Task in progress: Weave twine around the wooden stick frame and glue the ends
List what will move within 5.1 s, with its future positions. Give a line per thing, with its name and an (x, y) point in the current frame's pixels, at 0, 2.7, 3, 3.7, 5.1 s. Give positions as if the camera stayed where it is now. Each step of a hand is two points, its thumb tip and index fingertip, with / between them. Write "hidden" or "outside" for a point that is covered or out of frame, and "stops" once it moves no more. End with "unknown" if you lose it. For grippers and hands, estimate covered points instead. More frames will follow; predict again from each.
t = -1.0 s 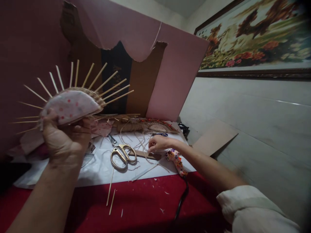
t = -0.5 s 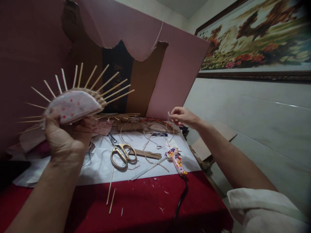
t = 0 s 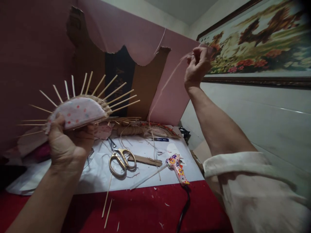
polka-dot semicircle frame with wooden sticks: (78, 110) (143, 152) (140, 150) (108, 123) (121, 137)
length of jute twine: hidden (156, 121) (167, 117) (151, 141) (149, 147)
left hand: (64, 115)/(66, 111) (136, 139)/(137, 139) (132, 138)/(135, 135) (102, 124)/(103, 121) (141, 147)/(139, 146)

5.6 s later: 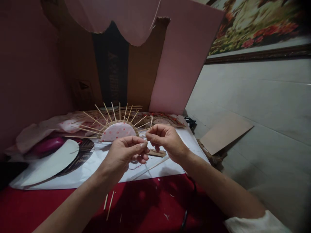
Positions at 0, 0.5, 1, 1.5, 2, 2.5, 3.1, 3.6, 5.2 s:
length of jute twine: (146, 141) (146, 139) (151, 128) (140, 147) (149, 151) (152, 157) (151, 156) (150, 156) (145, 139)
left hand: (150, 143)/(147, 146) (137, 139)/(143, 145) (142, 136)/(137, 148) (134, 131)/(138, 135) (141, 136)/(143, 135) (141, 137)/(137, 140) (141, 136)/(137, 144) (141, 136)/(136, 143) (137, 146)/(138, 149)
right hand: (145, 134)/(149, 136) (152, 129)/(156, 134) (164, 116)/(166, 117) (143, 162)/(147, 163) (140, 145)/(142, 153) (139, 146)/(142, 147) (138, 145)/(141, 146) (137, 146)/(141, 146) (145, 146)/(145, 147)

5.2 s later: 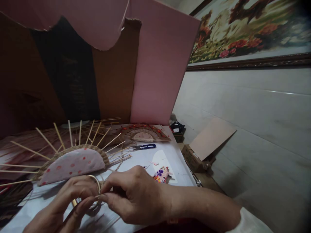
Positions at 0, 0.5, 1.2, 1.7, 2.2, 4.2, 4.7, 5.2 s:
polka-dot semicircle frame with wooden sticks: (72, 162) (72, 162) (72, 162) (72, 162) (72, 162) hidden (39, 150) outside
length of jute twine: (107, 181) (107, 177) (96, 191) (98, 190) (96, 187) (111, 196) (111, 185) (104, 177)
right hand: (99, 201)/(101, 199) (101, 198)/(102, 198) (105, 206)/(99, 213) (107, 203)/(109, 215) (99, 213)/(106, 227) outside outside outside

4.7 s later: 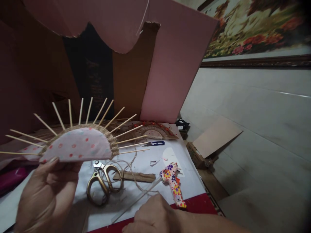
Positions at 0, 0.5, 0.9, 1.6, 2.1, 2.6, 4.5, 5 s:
polka-dot semicircle frame with wooden sticks: (79, 142) (38, 137) (26, 141) (86, 145) (88, 139) (93, 140) hidden (35, 230)
length of jute twine: (134, 173) (127, 166) (129, 169) (130, 172) (130, 174) (130, 175) (147, 190) (144, 180)
left hand: (65, 155)/(57, 155) (23, 157)/(18, 159) (12, 153)/outside (65, 156)/(61, 150) (73, 155)/(66, 155) (75, 156)/(69, 155) unknown

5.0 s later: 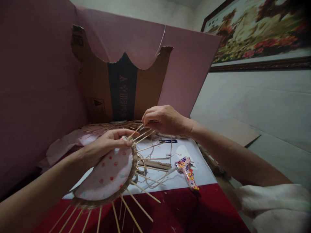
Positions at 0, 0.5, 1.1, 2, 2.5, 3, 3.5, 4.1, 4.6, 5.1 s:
polka-dot semicircle frame with wooden sticks: (109, 173) (129, 170) (130, 168) (127, 170) stops
length of jute twine: (168, 155) (162, 154) (158, 156) (153, 175) stops
left hand: (135, 144)/(138, 133) (143, 143)/(142, 137) (138, 136)/(138, 134) (132, 137)/(131, 138) (131, 136)/(130, 138) (130, 136)/(128, 138) (131, 136)/(129, 137) (133, 140)/(128, 135) (131, 138)/(127, 135) (131, 139)/(129, 136)
right hand: (148, 123)/(147, 128) (145, 128)/(145, 131) (137, 134)/(137, 135) (132, 137)/(133, 138) (134, 139)/(133, 140) (132, 138)/(132, 140) (130, 138)/(129, 137) (129, 137)/(128, 137) (134, 138)/(132, 139) (134, 139)/(131, 140)

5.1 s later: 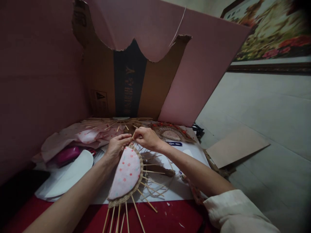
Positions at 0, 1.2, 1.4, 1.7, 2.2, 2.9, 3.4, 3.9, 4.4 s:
left hand: (134, 139)/(131, 136) (130, 134)/(131, 136) stops

